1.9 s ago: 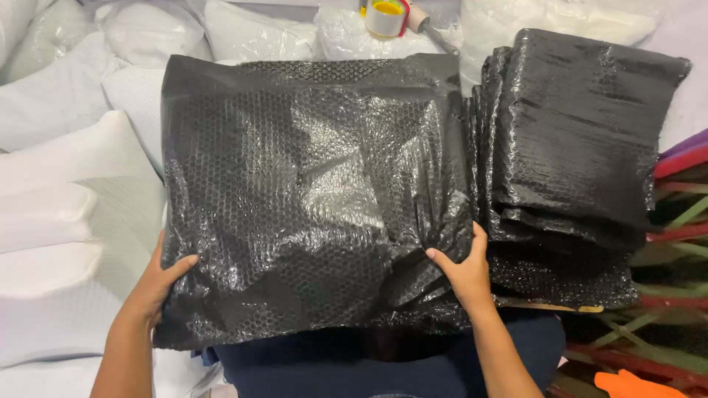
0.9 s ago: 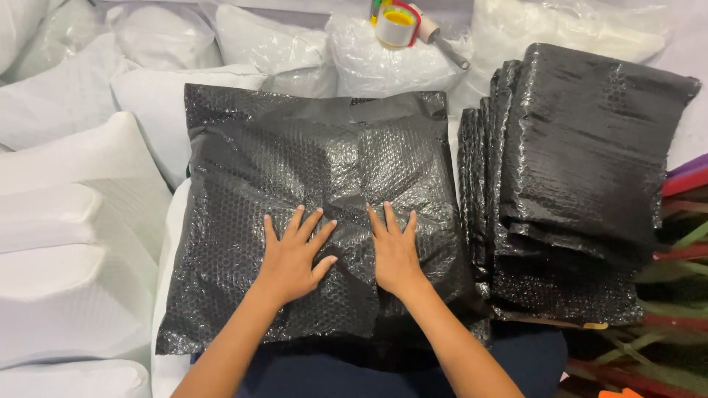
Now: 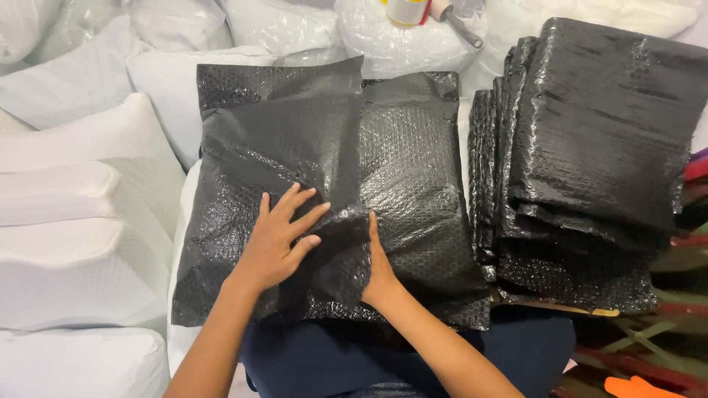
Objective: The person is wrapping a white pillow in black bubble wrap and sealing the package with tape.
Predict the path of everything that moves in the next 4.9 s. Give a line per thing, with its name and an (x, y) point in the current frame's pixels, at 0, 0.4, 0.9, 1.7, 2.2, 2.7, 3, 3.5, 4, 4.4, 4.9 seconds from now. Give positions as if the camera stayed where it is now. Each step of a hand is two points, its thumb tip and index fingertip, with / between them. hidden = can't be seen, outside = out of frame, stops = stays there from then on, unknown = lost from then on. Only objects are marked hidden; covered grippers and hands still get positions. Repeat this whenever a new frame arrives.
left hand: (322, 236)/(330, 206) (342, 251)/(345, 216) (353, 266)/(350, 222) (207, 290)/(179, 276) (329, 279)/(315, 241) (351, 282)/(354, 252) (358, 290)/(355, 251) (364, 235)/(362, 208) (373, 241)/(375, 218) (362, 232)/(374, 217) (243, 220)/(229, 200)
right hand: (331, 263)/(324, 231) (393, 284)/(381, 278) (386, 265)/(390, 241) (360, 270)/(360, 243) (377, 267)/(373, 242) (369, 275)/(375, 262) (392, 252)/(390, 228) (374, 201)/(373, 175) (377, 194)/(373, 176) (367, 199)/(360, 175) (362, 202)/(363, 181)

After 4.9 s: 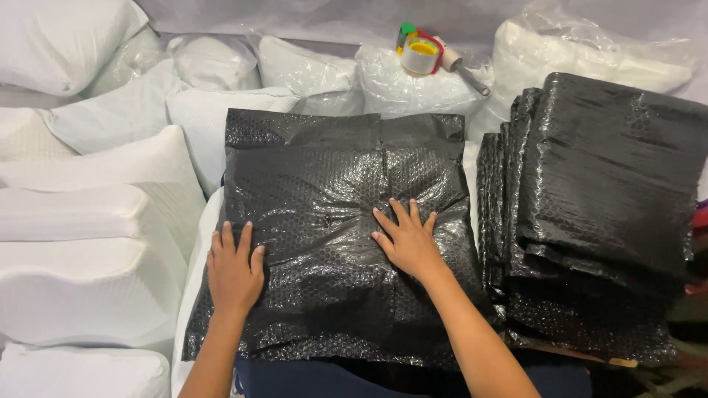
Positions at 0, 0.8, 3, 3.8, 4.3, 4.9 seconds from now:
yellow and red tape dispenser: (419, 52) (419, 52) (422, 102) (423, 338) (413, 355) (404, 369)
left hand: (260, 245)/(248, 226) (353, 220)/(349, 193) (380, 219)/(373, 196) (411, 337)/(408, 294) (408, 356)/(405, 311) (404, 343)/(414, 335)
right hand: (374, 234)/(374, 214) (373, 233)/(373, 214) (439, 127)/(439, 132) (426, 324)/(431, 301) (424, 330)/(433, 334) (419, 336)/(427, 342)

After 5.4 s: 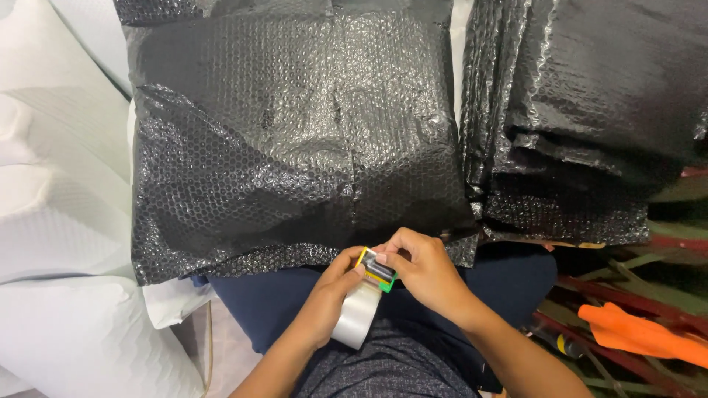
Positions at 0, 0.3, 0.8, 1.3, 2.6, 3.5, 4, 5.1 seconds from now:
yellow and red tape dispenser: (364, 296) (364, 294) (354, 307) (355, 313) (347, 313) (328, 297) (328, 304) (316, 263)
left hand: (363, 268)/(376, 254) (364, 267)/(378, 255) (354, 285)/(373, 268) (360, 279)/(368, 284) (357, 277)/(367, 279) (338, 282)/(342, 268) (341, 293)/(347, 277) (333, 258)/(332, 233)
right hand: (381, 255)/(387, 262) (381, 244)/(392, 255) (373, 267)/(380, 272) (377, 267)/(385, 274) (371, 264)/(380, 271) (383, 252)/(363, 262) (351, 278)/(352, 278) (343, 230)/(345, 235)

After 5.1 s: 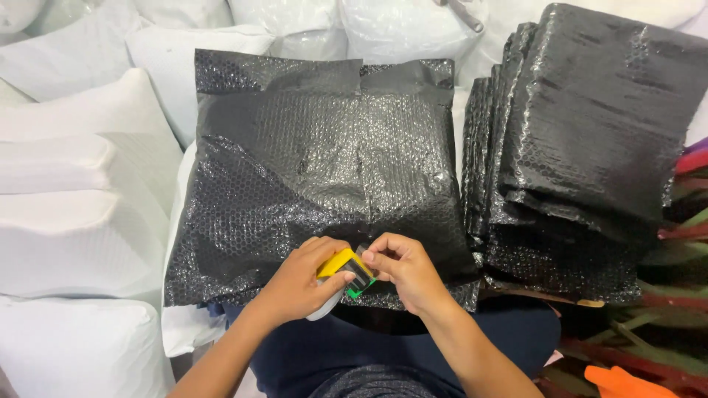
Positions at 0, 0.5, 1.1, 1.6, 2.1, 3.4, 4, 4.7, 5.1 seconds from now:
yellow and red tape dispenser: (338, 279) (323, 220) (314, 167) (325, 135) (323, 79) outside outside stops
piece of clear tape: hidden hidden hidden hidden (410, 133) (412, 151) (417, 143) (405, 172) (398, 222)
left hand: (354, 274)/(353, 256) (334, 220)/(335, 200) (322, 168)/(325, 148) (335, 138)/(335, 116) (324, 58)/(321, 47) outside (415, 126)/(423, 101) (402, 166)/(406, 167) (399, 208)/(402, 212)
right hand: (362, 255)/(364, 259) (342, 203)/(346, 202) (331, 152)/(334, 152) (341, 118)/(344, 116) (413, 131)/(411, 137) (419, 148)/(408, 160) (432, 140)/(422, 150) (406, 178)/(403, 165) (398, 262)/(394, 193)

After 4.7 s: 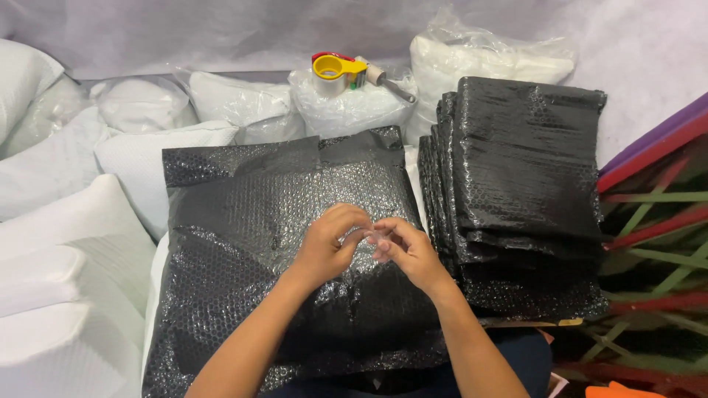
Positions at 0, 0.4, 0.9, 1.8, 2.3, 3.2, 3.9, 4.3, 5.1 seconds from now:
piece of clear tape: (373, 235) (375, 283) (362, 304) (379, 279) (354, 254) (341, 221) (339, 215) (340, 215) (337, 205)
left hand: (369, 231)/(372, 232) (373, 271)/(376, 275) (359, 288)/(360, 286) (313, 278)/(304, 249) (325, 279)/(326, 259) (301, 240)/(292, 210) (319, 235)/(314, 215) (323, 231)/(321, 212) (328, 227)/(318, 207)
right hand: (375, 242)/(371, 229) (382, 322)/(367, 255) (399, 317)/(362, 279) (385, 286)/(387, 280) (350, 281)/(359, 256) (350, 244)/(351, 217) (343, 244)/(345, 214) (344, 242)/(343, 217) (346, 232)/(343, 206)

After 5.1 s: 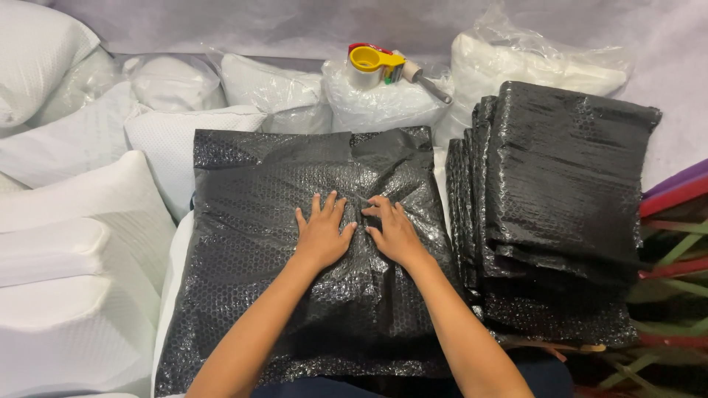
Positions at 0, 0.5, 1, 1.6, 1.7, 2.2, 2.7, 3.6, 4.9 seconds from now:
piece of clear tape: (364, 202) (363, 203) (363, 201) (368, 200) (366, 205) (359, 214) (360, 216) (358, 216) hidden
right hand: (370, 230)/(370, 204) (367, 235)/(367, 204) (369, 235)/(371, 204) (372, 212)/(375, 203) (371, 211)/(376, 206) (367, 214)/(367, 214) (361, 218)/(364, 217) (357, 218)/(362, 220) (352, 233)/(354, 216)

